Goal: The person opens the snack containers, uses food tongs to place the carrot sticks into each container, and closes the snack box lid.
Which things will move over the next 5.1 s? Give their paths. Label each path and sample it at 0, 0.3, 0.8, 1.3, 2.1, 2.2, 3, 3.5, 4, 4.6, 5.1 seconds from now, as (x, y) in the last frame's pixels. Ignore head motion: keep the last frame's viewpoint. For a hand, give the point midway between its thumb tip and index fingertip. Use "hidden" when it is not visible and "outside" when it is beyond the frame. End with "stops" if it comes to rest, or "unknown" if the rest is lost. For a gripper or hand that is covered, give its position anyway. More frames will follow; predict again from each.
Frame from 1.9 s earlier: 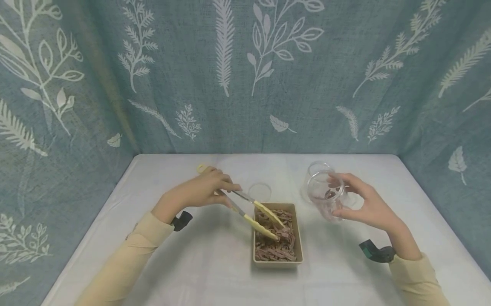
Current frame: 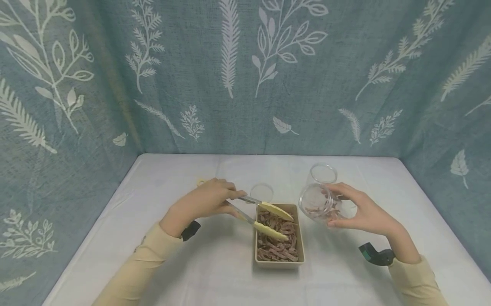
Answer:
yellow-tipped metal tongs: (247, 208) (250, 213) (248, 215) (241, 211) (236, 207) (237, 207) (251, 206) (243, 203) (237, 207) (237, 225) (242, 226)
clear plastic jar with snack sticks: (320, 203) (320, 203) (321, 203) (322, 203) (317, 211) (317, 212) (312, 220) (316, 214) (323, 206) (326, 203) (330, 201)
bunch of brown snack sticks: hidden hidden (281, 227) (278, 221) (275, 213) (277, 213) (290, 216) (300, 218) hidden hidden hidden
left hand: (233, 207) (238, 213) (234, 215) (225, 208) (218, 204) (218, 204) (235, 204) (225, 202) (222, 206) (225, 223) (229, 229)

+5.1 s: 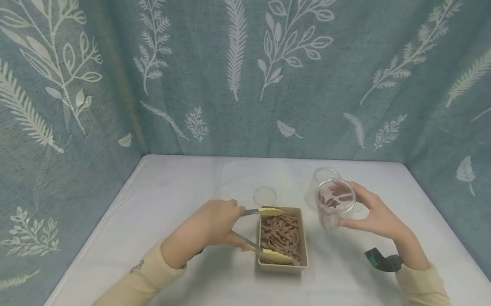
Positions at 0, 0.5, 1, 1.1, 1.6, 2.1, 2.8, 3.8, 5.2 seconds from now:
clear plastic jar with snack sticks: (335, 204) (354, 197) (351, 199) (351, 199) (349, 198) (349, 198) (347, 200) (346, 199) (342, 202)
bunch of brown snack sticks: hidden hidden hidden hidden hidden hidden hidden (283, 239) (281, 229)
left hand: (233, 231) (232, 235) (232, 231) (232, 231) (235, 228) (234, 227) (233, 224) (234, 230) (222, 223)
right hand: (326, 200) (343, 194) (339, 196) (339, 196) (338, 196) (337, 195) (336, 196) (336, 196) (332, 199)

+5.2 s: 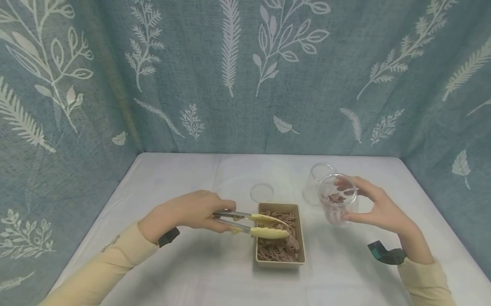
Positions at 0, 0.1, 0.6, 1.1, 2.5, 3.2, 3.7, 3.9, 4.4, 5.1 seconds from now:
yellow-tipped metal tongs: (240, 221) (239, 219) (238, 213) (245, 212) (259, 213) (270, 214) (271, 213) (268, 211) (263, 207) (246, 202)
clear plastic jar with snack sticks: (338, 199) (336, 201) (327, 207) (321, 218) (312, 221) (310, 220) (310, 219) (312, 217) (315, 213) (315, 212)
bunch of brown snack sticks: (278, 227) (277, 224) (279, 215) (286, 215) (297, 218) (307, 220) (307, 218) (304, 216) (301, 212) (296, 210)
left hand: (218, 222) (218, 220) (217, 215) (224, 215) (237, 213) (248, 215) (248, 214) (246, 212) (243, 209) (227, 205)
right hand: (329, 196) (327, 197) (318, 207) (305, 218) (292, 220) (289, 219) (289, 217) (291, 216) (293, 212) (297, 210)

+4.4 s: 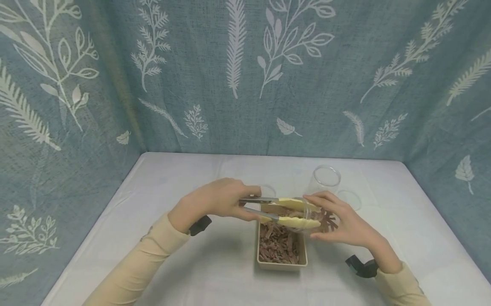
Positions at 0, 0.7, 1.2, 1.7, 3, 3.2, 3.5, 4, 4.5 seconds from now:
yellow-tipped metal tongs: (266, 208) (249, 203) (238, 207) (239, 209) (242, 204) (237, 206) (238, 216) (245, 223) (251, 223)
clear plastic jar with snack sticks: (318, 215) (318, 214) (319, 210) (322, 209) (320, 209) (321, 209) (326, 207) (328, 202) (328, 203)
left hand: (246, 210) (230, 206) (221, 211) (221, 214) (222, 208) (218, 211) (219, 219) (227, 226) (237, 226)
right hand: (296, 214) (299, 212) (305, 208) (307, 207) (307, 204) (311, 199) (314, 199) stops

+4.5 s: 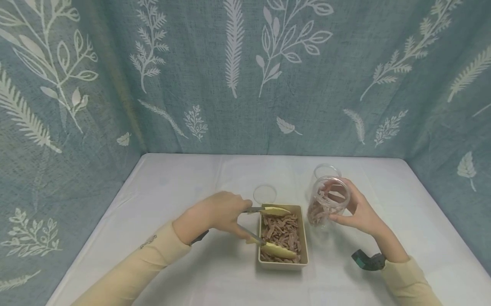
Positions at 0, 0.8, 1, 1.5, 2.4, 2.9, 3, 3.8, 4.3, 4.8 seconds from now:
yellow-tipped metal tongs: (251, 223) (253, 224) (251, 224) (245, 218) (247, 213) (259, 216) (260, 216) (241, 217) (243, 219) (248, 214)
clear plastic jar with snack sticks: (328, 201) (326, 203) (327, 204) (324, 206) (320, 218) (317, 220) (317, 220) (323, 211) (331, 196) (331, 196)
bunch of brown snack sticks: hidden (283, 228) (282, 228) (281, 220) (286, 211) (297, 218) (298, 218) hidden hidden hidden
left hand: (237, 225) (235, 226) (233, 226) (228, 221) (228, 217) (241, 219) (241, 219) (225, 219) (224, 221) (231, 217)
right hand: (316, 196) (314, 198) (315, 197) (311, 203) (299, 216) (296, 219) (296, 219) (310, 205) (323, 190) (324, 190)

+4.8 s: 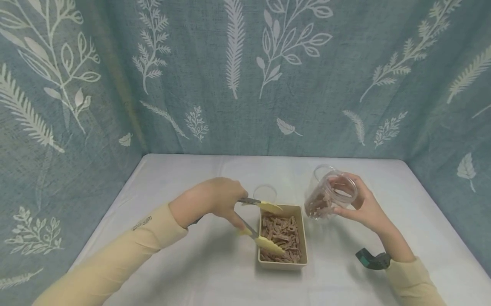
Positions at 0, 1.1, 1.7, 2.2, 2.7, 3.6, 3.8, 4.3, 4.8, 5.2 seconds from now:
yellow-tipped metal tongs: (249, 214) (256, 212) (256, 213) (255, 209) (254, 207) (248, 199) (247, 197) (248, 191) (255, 193) (263, 199)
clear plastic jar with snack sticks: (331, 196) (330, 198) (330, 197) (332, 197) (334, 198) (324, 207) (323, 211) (317, 217) stops
bunch of brown snack sticks: hidden hidden hidden (283, 229) (284, 228) (285, 213) (286, 209) (294, 202) (303, 206) (306, 212)
left hand: (232, 217) (243, 210) (244, 209) (241, 207) (239, 207) (230, 198) (228, 196) (228, 190) (236, 193) (243, 198)
right hand: (324, 190) (322, 194) (322, 193) (323, 193) (323, 194) (313, 205) (311, 209) (301, 215) stops

